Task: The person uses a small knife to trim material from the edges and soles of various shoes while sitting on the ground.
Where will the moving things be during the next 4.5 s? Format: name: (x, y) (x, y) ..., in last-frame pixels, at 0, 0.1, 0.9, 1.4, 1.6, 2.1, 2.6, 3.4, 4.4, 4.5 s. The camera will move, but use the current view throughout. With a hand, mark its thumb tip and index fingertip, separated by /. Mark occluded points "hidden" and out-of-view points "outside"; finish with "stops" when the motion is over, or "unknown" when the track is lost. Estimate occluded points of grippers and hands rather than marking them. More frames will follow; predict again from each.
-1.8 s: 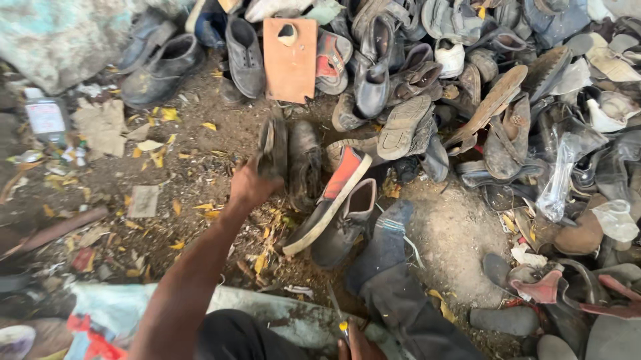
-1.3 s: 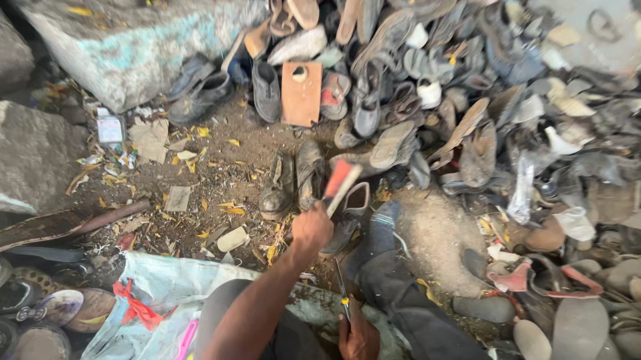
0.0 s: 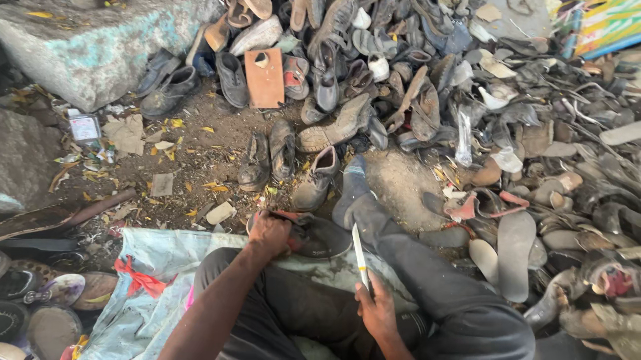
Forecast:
small knife with yellow and black handle: (361, 262) (359, 260) (348, 253) (323, 226) (332, 248) (333, 256) (330, 253) (314, 268) (319, 266) (328, 273)
red and black sneaker: (306, 234) (304, 235) (327, 212) (320, 208) (326, 210) (332, 212) (330, 211) (330, 213) (331, 217) (334, 220)
left hand: (288, 253)/(284, 227) (295, 252)/(295, 220) (317, 229)/(316, 230) (318, 236)/(315, 236) (316, 236)/(315, 235) (319, 237)/(313, 235) (319, 229)/(315, 230) (319, 225)/(317, 228) (315, 223)/(316, 220) (309, 244)/(313, 235)
right hand: (357, 285)/(361, 268) (357, 282)/(362, 266) (349, 272)/(355, 255) (332, 250)/(333, 227) (338, 273)/(343, 250) (339, 278)/(343, 257) (328, 260)/(330, 257) (311, 282)/(314, 282) (313, 285)/(318, 278) (323, 286)/(324, 286)

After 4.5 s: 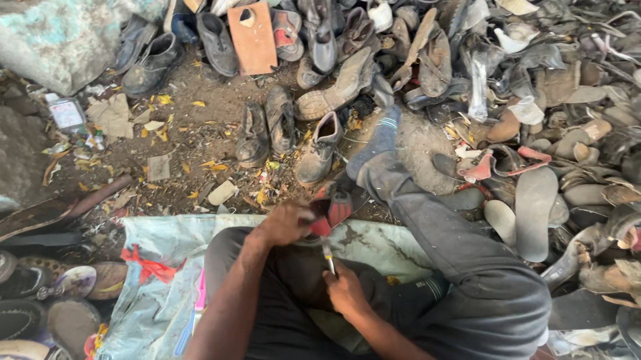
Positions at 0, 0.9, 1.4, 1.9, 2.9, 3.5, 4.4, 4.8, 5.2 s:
small knife with yellow and black handle: (329, 258) (372, 249) (364, 255) (360, 246) (348, 267) (353, 275) (356, 233) (348, 237) (334, 246)
red and black sneaker: (330, 208) (350, 195) (355, 199) (357, 202) (365, 213) (344, 210) (330, 195) (326, 193) (319, 199)
left hand: (307, 230)/(310, 221) (356, 240)/(351, 230) (366, 228)/(354, 224) (364, 209)/(355, 213) (357, 233)/(367, 218) (353, 221)/(348, 219) (344, 201)/(337, 200) (338, 197)/(337, 207) (322, 190)/(325, 196)
right hand: (325, 272)/(326, 271) (372, 263)/(372, 266) (362, 269)/(366, 258) (352, 257)/(355, 249) (346, 278)/(346, 284) (351, 290)/(351, 287) (358, 239)/(361, 237) (346, 244)/(345, 241) (335, 257)/(336, 248)

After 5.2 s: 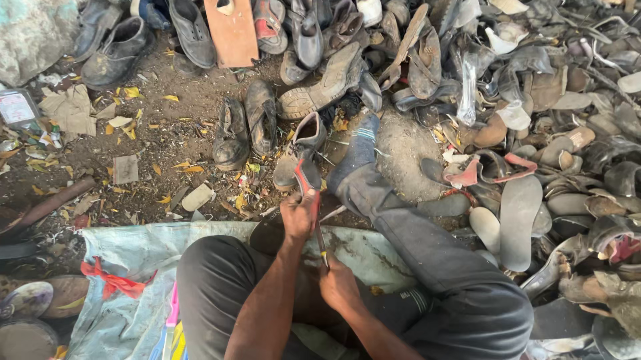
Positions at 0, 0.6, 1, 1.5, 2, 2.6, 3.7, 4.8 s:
small knife with yellow and black handle: (322, 249) (316, 235) (312, 258) (335, 251) (334, 230) (327, 238) (329, 279) (327, 272)
red and black sneaker: (307, 200) (300, 202) (308, 197) (313, 195) (314, 190) (315, 192) (316, 198) (320, 206)
left hand: (311, 191)/(314, 197) (293, 187)/(299, 188) (301, 193)/(296, 188) (331, 212)/(316, 211) (325, 209)/(316, 211) (317, 204)/(314, 215) (309, 198)/(314, 206) (307, 197)/(310, 204)
right hand: (323, 260)/(324, 250) (315, 247)/(316, 246) (311, 275)/(311, 267) (335, 257)/(338, 248) (330, 235)/(333, 231) (327, 248)/(328, 241) (324, 290)/(319, 291) (322, 286)/(323, 278)

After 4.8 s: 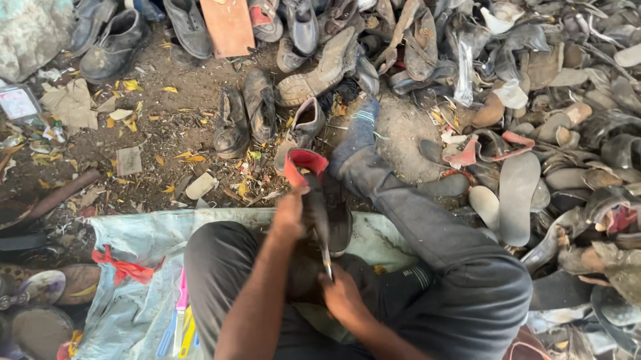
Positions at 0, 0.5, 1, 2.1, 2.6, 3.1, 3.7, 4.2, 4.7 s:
small knife with yellow and black handle: (327, 261) (323, 253) (320, 189) (319, 204) (316, 219) (319, 227) (351, 253) (345, 249) (311, 241)
red and black sneaker: (319, 197) (303, 198) (299, 190) (299, 195) (289, 200) (282, 212) (296, 259) (295, 271) (287, 280)
left hand: (306, 188)/(309, 195) (313, 187)/(307, 172) (310, 186)/(301, 173) (305, 177)/(296, 184) (297, 176)/(288, 176) (293, 199)/(280, 203) (313, 264)/(303, 266) (316, 279)/(305, 279) (316, 286)/(305, 285)
right hand: (322, 274)/(323, 267) (325, 267)/(327, 247) (324, 197)/(325, 189) (321, 214)/(320, 205) (322, 229)/(317, 220) (327, 239)/(321, 229) (367, 270)/(354, 250) (362, 265)/(355, 260) (337, 266)/(316, 235)

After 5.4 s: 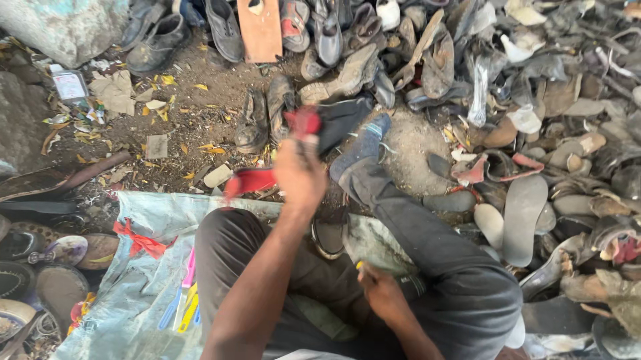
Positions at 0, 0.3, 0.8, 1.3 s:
small knife with yellow and black handle: (358, 262) (348, 262) (351, 244) (376, 236)
red and black sneaker: (302, 135) (333, 197) (337, 193) (312, 160)
left hand: (313, 143)/(306, 145) (336, 212)/(333, 202) (327, 223)/(337, 195) (309, 188)/(305, 186)
right hand: (360, 274)/(356, 272) (351, 274)/(348, 264) (353, 258)/(350, 241) (375, 254)/(375, 242)

